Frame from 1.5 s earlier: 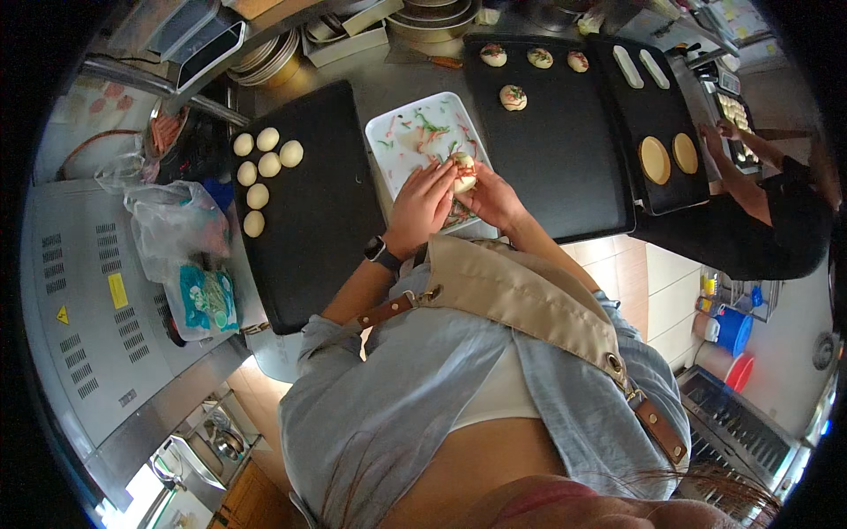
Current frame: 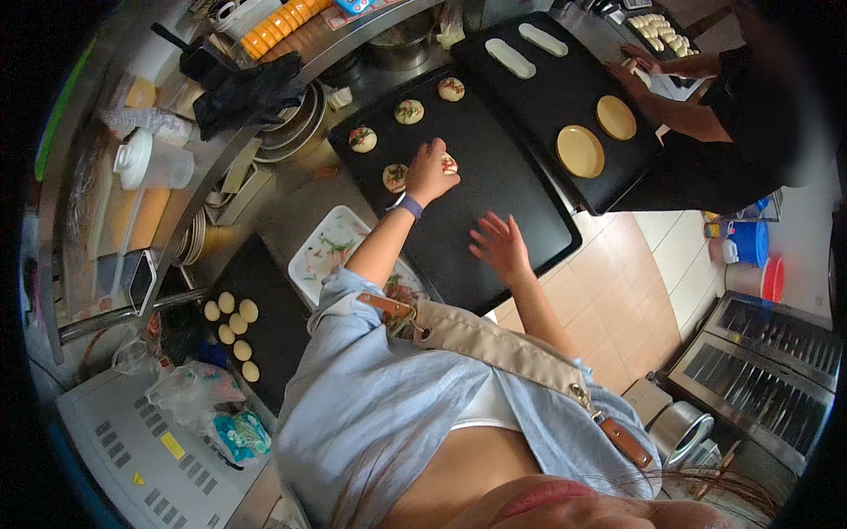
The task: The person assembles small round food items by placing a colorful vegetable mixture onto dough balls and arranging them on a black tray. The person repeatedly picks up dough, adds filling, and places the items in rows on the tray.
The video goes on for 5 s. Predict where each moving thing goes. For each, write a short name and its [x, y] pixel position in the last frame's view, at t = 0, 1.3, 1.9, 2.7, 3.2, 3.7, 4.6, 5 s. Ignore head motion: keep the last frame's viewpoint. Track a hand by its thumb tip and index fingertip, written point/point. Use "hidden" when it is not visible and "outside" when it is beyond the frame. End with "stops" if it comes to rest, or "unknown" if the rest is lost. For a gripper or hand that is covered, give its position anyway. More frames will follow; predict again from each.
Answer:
round dough ball: [446, 165] [444, 146] [437, 153] stops
round dough ball: [249, 311] [249, 311] [249, 311] [246, 314] [284, 302] [406, 283] [423, 276] [414, 275]
left hand: [455, 176]/[442, 151] [450, 159]/[446, 127] [463, 188]/[450, 149] [256, 303]/[247, 294] [296, 298]/[288, 289] [393, 287]/[376, 259] [378, 300]/[375, 286] [361, 294]/[359, 285]
right hand: [510, 217]/[487, 213] [499, 266]/[481, 264] [496, 262]/[479, 261] [418, 271]/[410, 273] [407, 284]/[400, 282] [422, 260]/[409, 261] [439, 258]/[425, 262] [428, 257]/[416, 261]

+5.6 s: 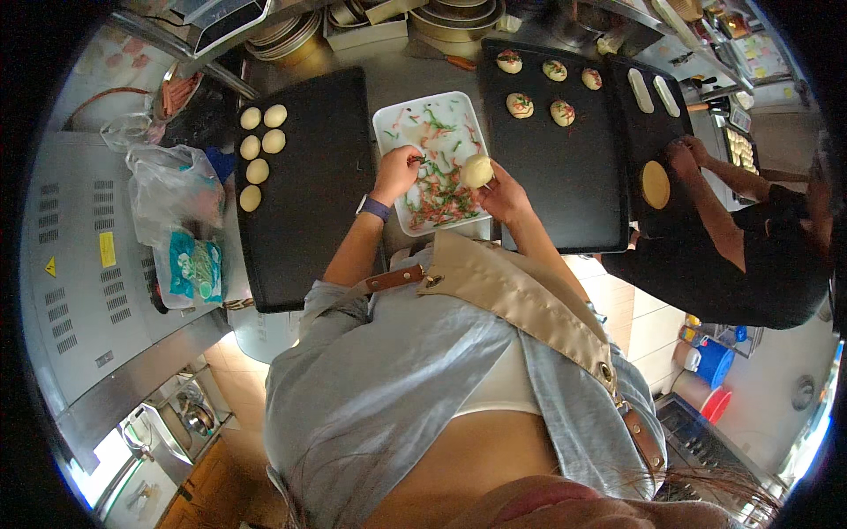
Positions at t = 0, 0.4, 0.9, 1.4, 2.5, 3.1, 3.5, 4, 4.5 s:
round dough ball: [478, 171] [464, 171] [465, 175] [468, 175] [594, 166] [601, 130] stops
left hand: [419, 161]/[419, 154] [452, 170]/[461, 154] [457, 180]/[444, 141] [462, 194]/[459, 147] [573, 179]/[586, 162] [591, 145]/[596, 119] [564, 132]/[571, 120] [571, 142]/[569, 140] [575, 142]/[571, 140]
right hand: [492, 165]/[481, 162] [478, 161]/[464, 154] [478, 167]/[466, 160] [480, 162]/[465, 156] [602, 184]/[576, 169] [583, 231]/[571, 215] [580, 223]/[569, 209] [577, 225]/[564, 211] [574, 232]/[558, 218]

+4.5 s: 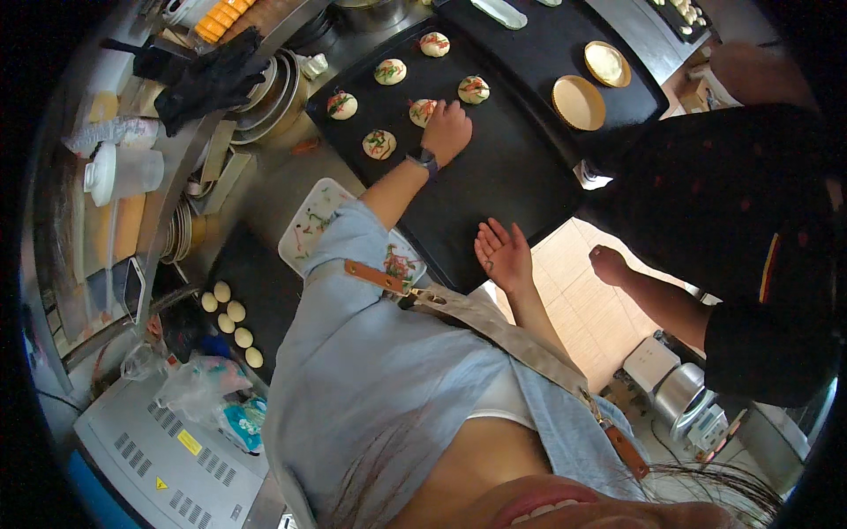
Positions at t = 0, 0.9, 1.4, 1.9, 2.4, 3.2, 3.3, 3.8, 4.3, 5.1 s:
red and green vegetable mixture: [398, 266] [398, 266] [398, 266] [398, 266] [398, 266] [398, 266] [398, 266] [398, 266] [388, 269] [382, 281]
left hand: [461, 126]/[458, 126] [392, 274]/[389, 267] [366, 295]/[365, 289] [363, 309]/[356, 298] [370, 304]/[359, 290] [339, 222]/[335, 212] [356, 233]/[355, 229] [312, 237]/[306, 226] [373, 281]/[373, 275] [359, 227]/[355, 212]
right hand: [515, 225]/[492, 221] [395, 218]/[381, 228] [448, 123]/[449, 121] [456, 112]/[464, 108] [457, 119]/[464, 115] [412, 260]/[410, 253] [412, 269]/[411, 261] [417, 285]/[415, 274] [427, 294]/[427, 284] [427, 292]/[424, 283]

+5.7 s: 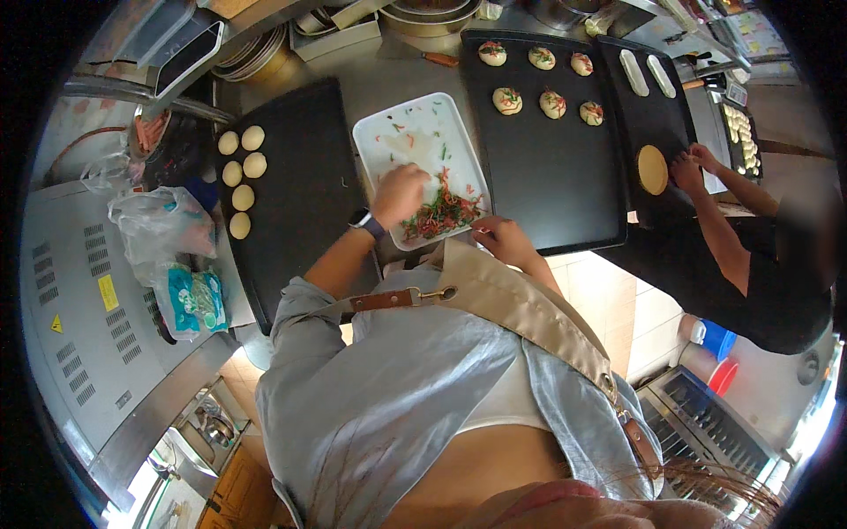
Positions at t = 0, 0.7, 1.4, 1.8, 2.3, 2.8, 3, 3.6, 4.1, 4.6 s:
red and green vegetable mixture: [443, 213] [454, 215] [448, 218] [443, 217] [447, 219] [451, 212] [454, 206] stops
left hand: [420, 189]/[428, 178] [443, 199]/[452, 194] [432, 196]/[433, 193] [415, 134]/[422, 126] [453, 185]/[457, 182] [431, 225]/[435, 215] [444, 207]/[448, 194] [401, 209]/[405, 201] [444, 206]/[452, 200] [445, 208]/[447, 202]
right hand: [476, 236]/[475, 228] [486, 237]/[485, 232] [480, 235]/[481, 230] [481, 236]/[481, 232] [484, 234]/[485, 228] [475, 244]/[474, 235] [475, 248]/[472, 239] [493, 253]/[492, 246] [486, 247]/[484, 240] [475, 233]/[476, 227]

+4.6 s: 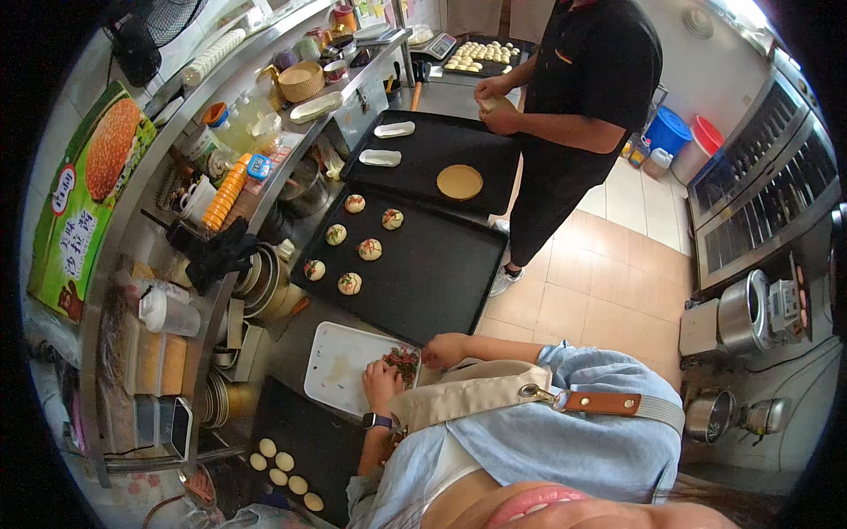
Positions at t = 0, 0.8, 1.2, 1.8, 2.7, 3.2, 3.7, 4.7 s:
round dough ball: [314, 501] [314, 501] [314, 501] [314, 501] [314, 504] [318, 498] [317, 486] [385, 363]
left hand: [399, 376]/[397, 372] [401, 386]/[390, 382] [388, 390]/[379, 386] [391, 392]/[383, 385] [330, 478]/[314, 498] [321, 488]/[314, 504] [320, 482]/[312, 482] [371, 361]/[391, 351]
right hand: [428, 368]/[428, 363] [416, 372]/[416, 368] [410, 375]/[411, 373] [410, 372]/[410, 371] [405, 351]/[409, 354] [417, 361]/[421, 360] [410, 361]/[414, 363] [396, 360]/[391, 355]

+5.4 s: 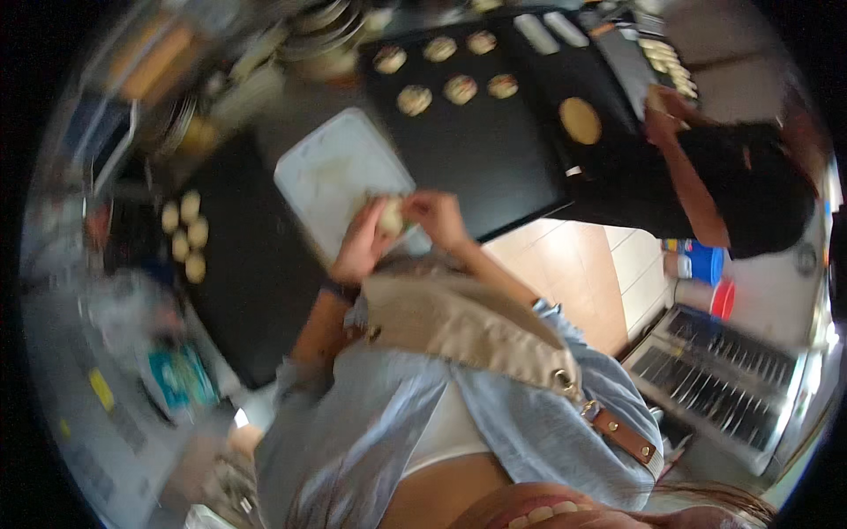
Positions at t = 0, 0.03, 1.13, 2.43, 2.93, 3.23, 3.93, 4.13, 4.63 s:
round dough ball: [389, 217] [389, 218] [398, 202] [395, 198] [390, 194] [410, 185] [441, 164] stops
left hand: [381, 209]/[389, 200] [378, 212]/[386, 202] [322, 226]/[324, 223] [384, 195]/[383, 187] [379, 212]/[371, 182] [418, 204]/[415, 165] [445, 182]/[436, 149] [447, 178]/[430, 146] [401, 158]/[388, 135]
right hand: [401, 214]/[401, 205] [404, 214]/[403, 206] [416, 194]/[402, 185] [409, 193]/[395, 183] [403, 189]/[389, 180] [418, 185]/[404, 174] [472, 172]/[464, 167] [470, 172]/[463, 168] [463, 155]/[461, 148]

